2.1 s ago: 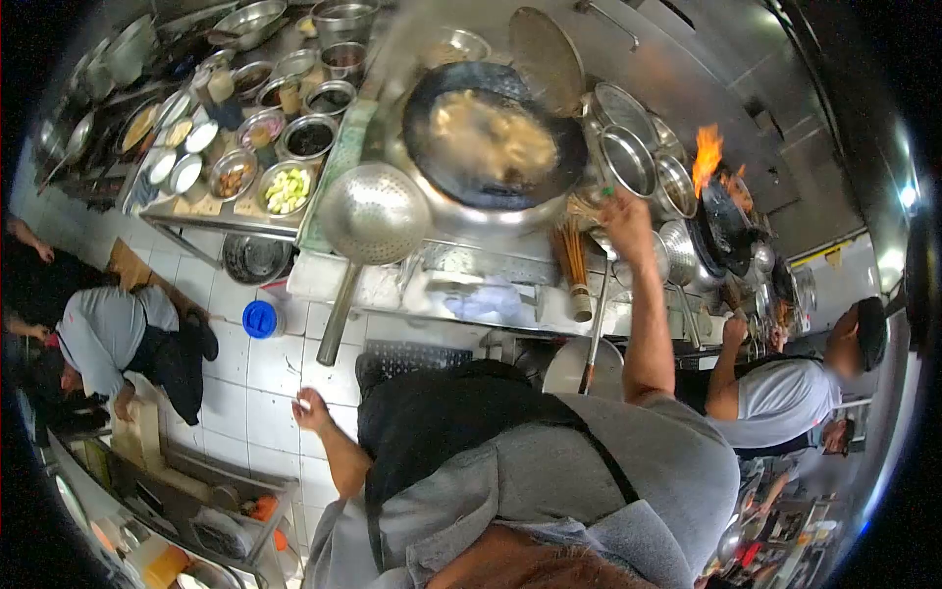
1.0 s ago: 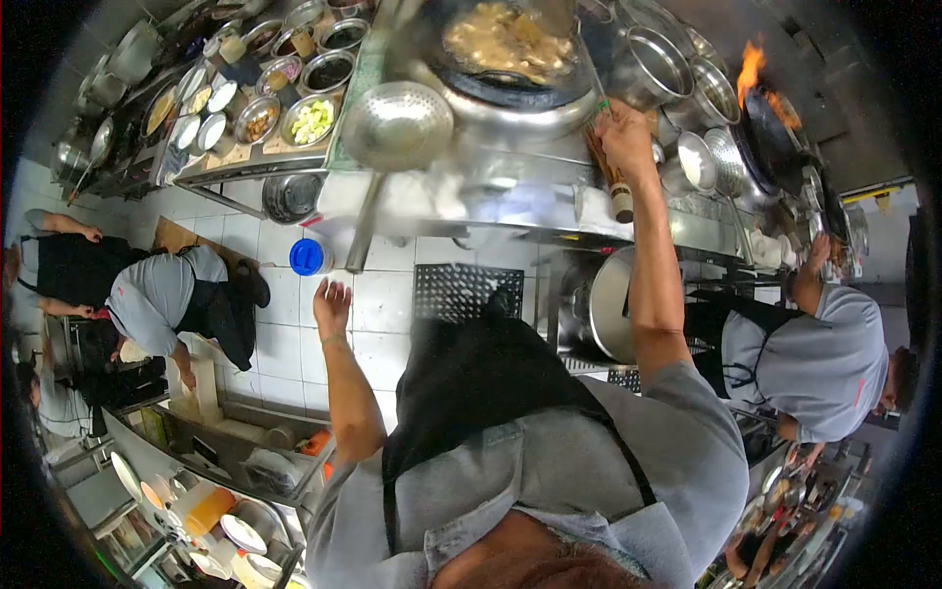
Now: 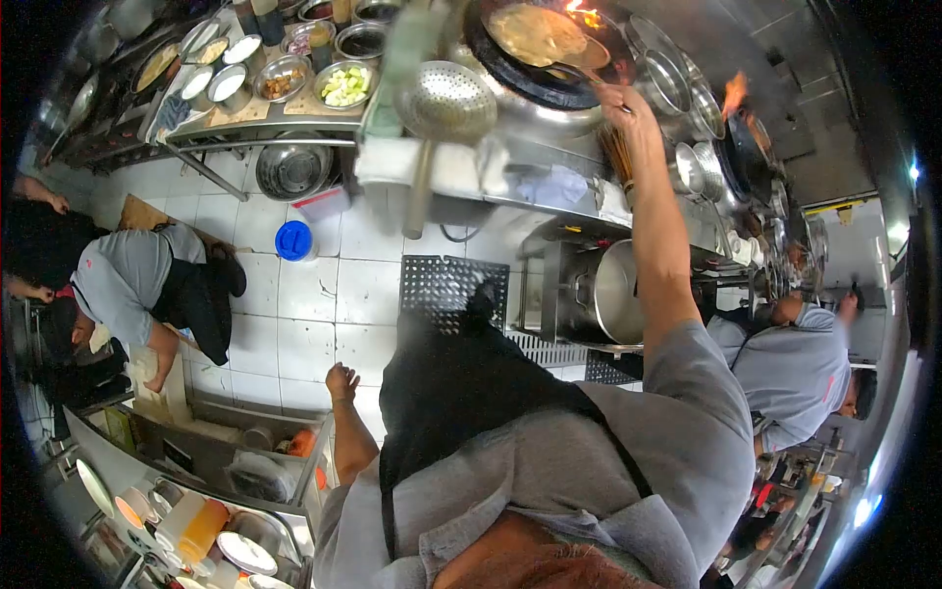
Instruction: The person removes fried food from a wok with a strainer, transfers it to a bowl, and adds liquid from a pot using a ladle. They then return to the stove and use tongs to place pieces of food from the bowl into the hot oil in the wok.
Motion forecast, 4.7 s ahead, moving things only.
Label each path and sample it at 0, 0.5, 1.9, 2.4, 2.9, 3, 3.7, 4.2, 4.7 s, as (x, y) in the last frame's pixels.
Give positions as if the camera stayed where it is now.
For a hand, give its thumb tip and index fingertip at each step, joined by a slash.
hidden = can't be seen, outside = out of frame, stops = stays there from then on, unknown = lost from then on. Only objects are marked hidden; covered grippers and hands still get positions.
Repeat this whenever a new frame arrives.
wire mesh skimmer with green-banded handle: (542, 41) (557, 29) hidden hidden hidden (672, 130) (658, 41) (548, 29) (565, 22)
left hand: (338, 363)/(343, 363) (358, 379)/(363, 382) (386, 380)/(380, 379) (409, 410)/(412, 409) (424, 371)/(420, 372) (416, 360)/(411, 362) (407, 277)/(403, 274) (375, 104)/(388, 105) (883, 220)/(866, 264)
right hand: (603, 84)/(597, 80) (614, 104)/(610, 101) (638, 127)/(632, 117) (564, 115)/(554, 113) (606, 129)/(600, 130) (622, 134)/(618, 136) (664, 133)/(661, 136) (622, 112)/(614, 104) (619, 124)/(613, 124)

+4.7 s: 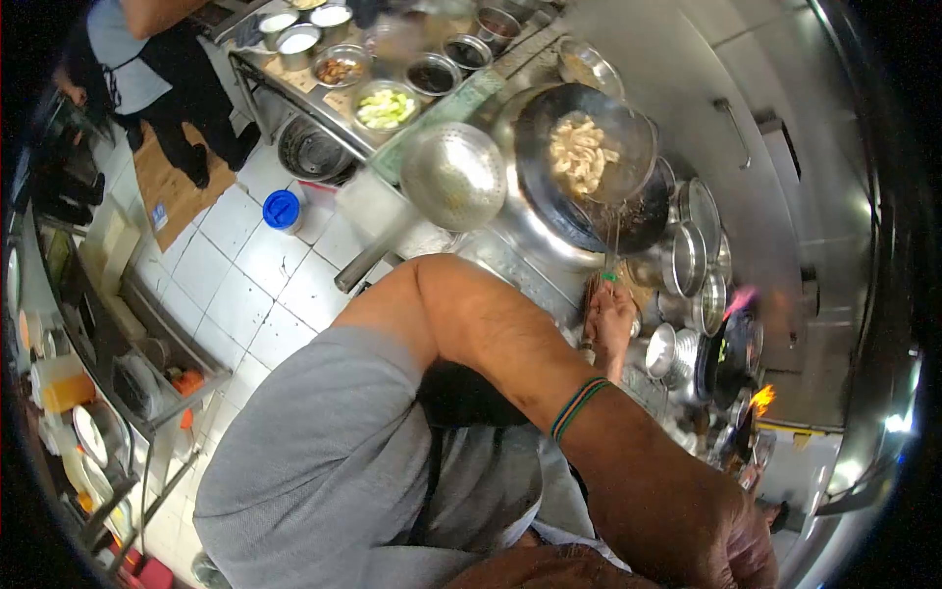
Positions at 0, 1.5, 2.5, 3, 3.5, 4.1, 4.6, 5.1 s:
wire mesh skimmer with green-banded handle: (611, 159) (652, 150) (631, 147) (698, 176) (706, 207) (642, 170) (646, 205) (681, 251)
left hand: outside (764, 538)/(709, 569) (672, 371)/(658, 394) unknown
right hand: (602, 287)/(597, 284) (618, 296)/(614, 296) (618, 286)/(610, 291) (639, 291)/(629, 295) (645, 298)/(634, 303) (610, 290)/(602, 297) (588, 318)/(588, 311) (591, 327)/(594, 319)

